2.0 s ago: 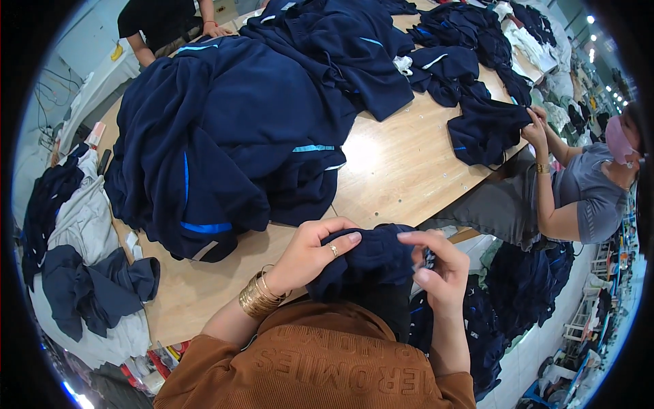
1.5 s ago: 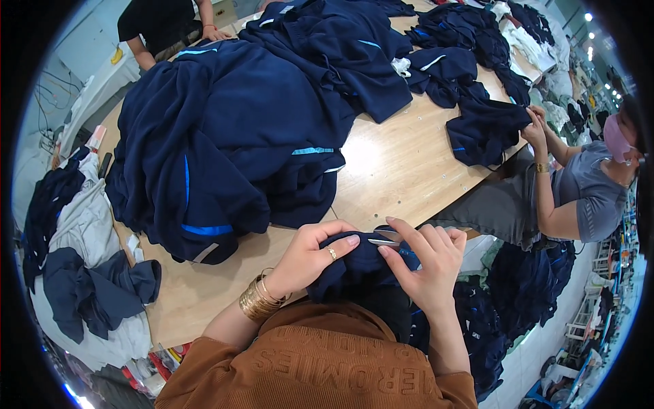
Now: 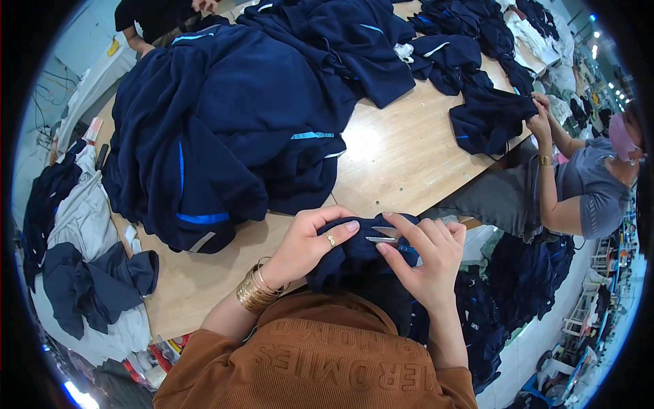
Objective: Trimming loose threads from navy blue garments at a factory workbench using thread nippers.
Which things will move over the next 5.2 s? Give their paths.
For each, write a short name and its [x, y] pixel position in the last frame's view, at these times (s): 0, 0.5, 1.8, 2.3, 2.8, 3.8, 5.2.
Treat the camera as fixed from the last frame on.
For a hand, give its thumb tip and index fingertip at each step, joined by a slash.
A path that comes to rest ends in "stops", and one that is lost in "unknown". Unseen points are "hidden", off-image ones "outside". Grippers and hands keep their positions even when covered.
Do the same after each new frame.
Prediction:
blue-handled thread nippers: [395, 239] [394, 239] [401, 251] [400, 252] [398, 251] [381, 270] [385, 248]
left hand: [355, 225]/[359, 228] [357, 226]/[361, 229] [358, 223]/[362, 226] [360, 224]/[365, 228] [361, 226]/[364, 226] [351, 214]/[357, 215] [341, 232]/[333, 232]
right hand: [385, 243]/[394, 217] [385, 242]/[394, 216] [397, 255]/[414, 247] [397, 257]/[414, 247] [395, 257]/[412, 244] [365, 248]/[363, 234] [379, 259]/[395, 242]

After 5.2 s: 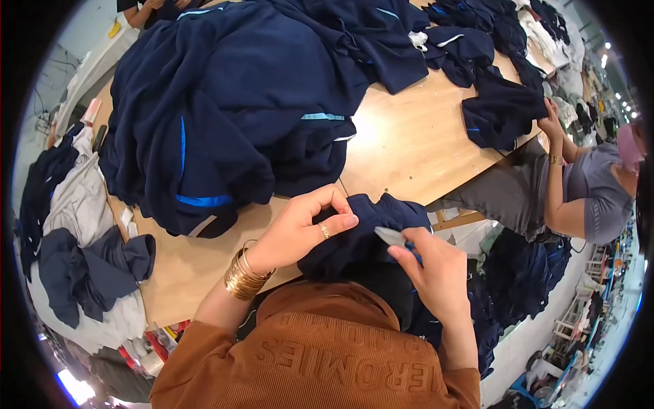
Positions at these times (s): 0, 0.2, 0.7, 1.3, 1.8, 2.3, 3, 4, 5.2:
navy shorts with white trim: [363, 237] [367, 245] [376, 236] [378, 234] [380, 234] [373, 244] [397, 244] [415, 231] [431, 234]
blue-handled thread nippers: [399, 241] [398, 245] [394, 247] [400, 250] [396, 250] [404, 241] [444, 239] [437, 251] [509, 232]
left hand: [356, 223]/[346, 223] [361, 231]/[352, 229] [366, 242]/[356, 238] [366, 248]/[356, 243] [365, 250]/[355, 245] [365, 256]/[356, 252] [399, 249]/[390, 228] [413, 239]/[416, 229] [408, 252]/[414, 226]
right hand: [392, 252]/[410, 236] [391, 252]/[409, 243] [389, 254]/[407, 242] [393, 256]/[410, 246] [389, 258]/[407, 248] [389, 247]/[392, 222] [416, 239]/[421, 223] [425, 251]/[442, 239] [486, 215]/[490, 212]

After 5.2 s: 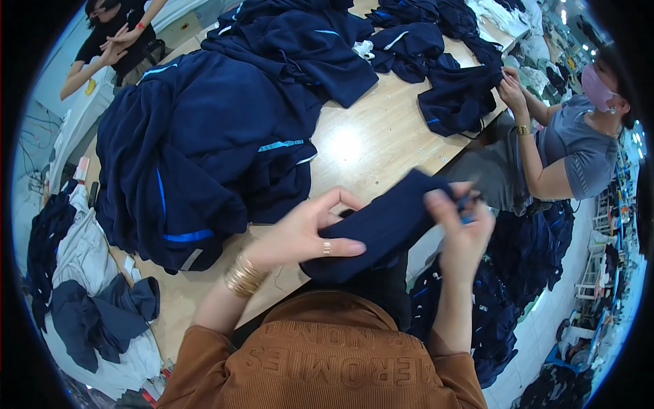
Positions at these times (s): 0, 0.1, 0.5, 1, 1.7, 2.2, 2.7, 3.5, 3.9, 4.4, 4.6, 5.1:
navy shorts with white trim: [383, 227] [394, 224] [373, 225] [370, 225] [365, 177] [338, 208] [319, 201] [340, 215] [313, 230] [315, 230] stops
blue-handled thread nippers: [468, 207] [512, 198] [533, 205] [513, 176] [605, 165] [515, 149] [585, 167] [510, 116] [379, 231] [370, 239] stops
left hand: [360, 248]/[367, 223] [332, 252]/[337, 233] [289, 221]/[290, 213] [312, 213]/[316, 198] [198, 127]/[194, 136] [263, 191]/[275, 171] [175, 151]/[171, 161] [289, 222]/[298, 197] [317, 231]/[317, 216] [325, 249]/[323, 231] [327, 249]/[324, 231] [321, 243]/[324, 219]
right hand: [437, 195]/[444, 192] [477, 181]/[481, 184] [501, 184]/[507, 185] [476, 191]/[488, 173] [577, 158]/[580, 154] [478, 184]/[484, 148] [564, 177]/[566, 155] [494, 125]/[500, 104] [355, 235]/[364, 206] [363, 247]/[375, 223] [362, 250]/[374, 228] [356, 252]/[371, 234]

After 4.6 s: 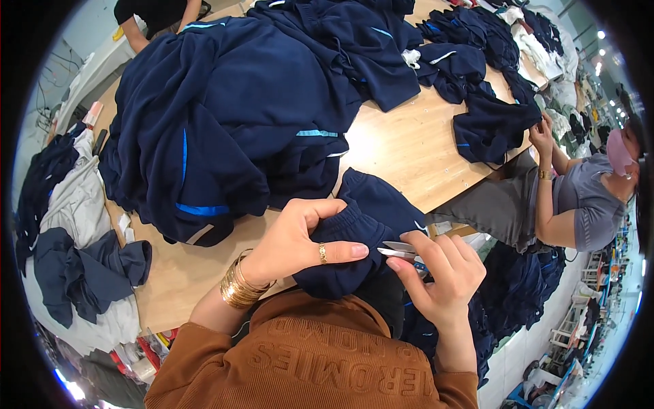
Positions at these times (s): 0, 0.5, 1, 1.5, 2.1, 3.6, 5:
navy shorts with white trim: [358, 233] [361, 231] [363, 234] [354, 220] [427, 217] [428, 215] [404, 115]
blue-handled thread nippers: [403, 253] [403, 254] [401, 257] [426, 220] [511, 205] [583, 121] [593, 62]
left hand: [366, 254]/[362, 234] [362, 247]/[365, 222] [364, 254]/[367, 229] [370, 162]/[368, 148] [383, 248]/[388, 233] [313, 208]/[313, 182] outside
right hand: [394, 260]/[411, 240] [387, 261]/[404, 246] [386, 261]/[403, 248] [392, 211]/[402, 208] [486, 174]/[494, 198] [548, 112]/[537, 109] [574, 47]/[587, 69]

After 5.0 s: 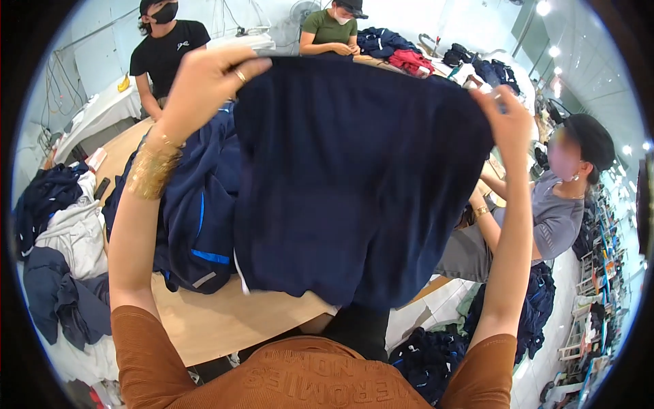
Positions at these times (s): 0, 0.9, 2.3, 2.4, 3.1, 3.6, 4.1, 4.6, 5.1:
navy shorts with white trim: [353, 184] [354, 231] [363, 229] [363, 231] [365, 234] stops
blue-handled thread nippers: [499, 100] [382, 293] [411, 254] [418, 255] [407, 272] [407, 279] [397, 290] [407, 286] [388, 287]
left hand: [257, 73]/[245, 76] [303, 283]/[306, 270] [357, 258]/[358, 251] [356, 261]/[356, 262] [363, 272]/[367, 273] [360, 276]/[362, 275] stops
right hand: [479, 98]/[497, 108] [380, 282]/[379, 271] [396, 252]/[394, 255] [400, 253]/[398, 257] [383, 268]/[385, 257] [382, 275]/[389, 268] [373, 284]/[378, 270] [387, 278]/[390, 272] [379, 291]/[388, 283]

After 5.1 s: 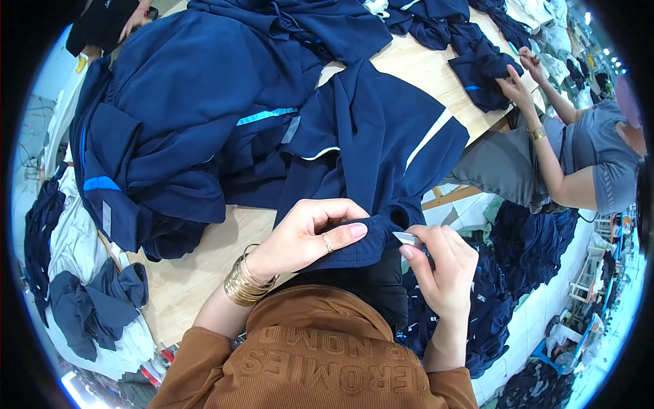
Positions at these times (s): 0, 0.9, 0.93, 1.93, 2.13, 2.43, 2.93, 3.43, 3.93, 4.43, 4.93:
blue-handled thread nippers: [412, 242] [397, 246] [397, 245] [413, 244] [407, 247] [430, 228] [410, 242] [399, 247] [392, 246] [406, 244] [424, 229]
left hand: [363, 232]/[373, 229] [361, 235]/[369, 236] [361, 235]/[369, 236] [361, 235]/[367, 233] [364, 244]/[371, 237] [344, 213]/[355, 213] [342, 215]/[349, 194] [351, 234]/[338, 145] [355, 234]/[347, 150] [353, 225]/[354, 159] [348, 230]/[350, 155]
right hand: [398, 249]/[412, 235] [390, 252]/[403, 237] [391, 252]/[403, 237] [387, 248]/[406, 221] [383, 231]/[394, 221] [397, 225]/[403, 202] [382, 234]/[390, 220] [383, 250]/[401, 230] [383, 250]/[396, 229] [371, 242]/[384, 227] [392, 231]/[397, 222]

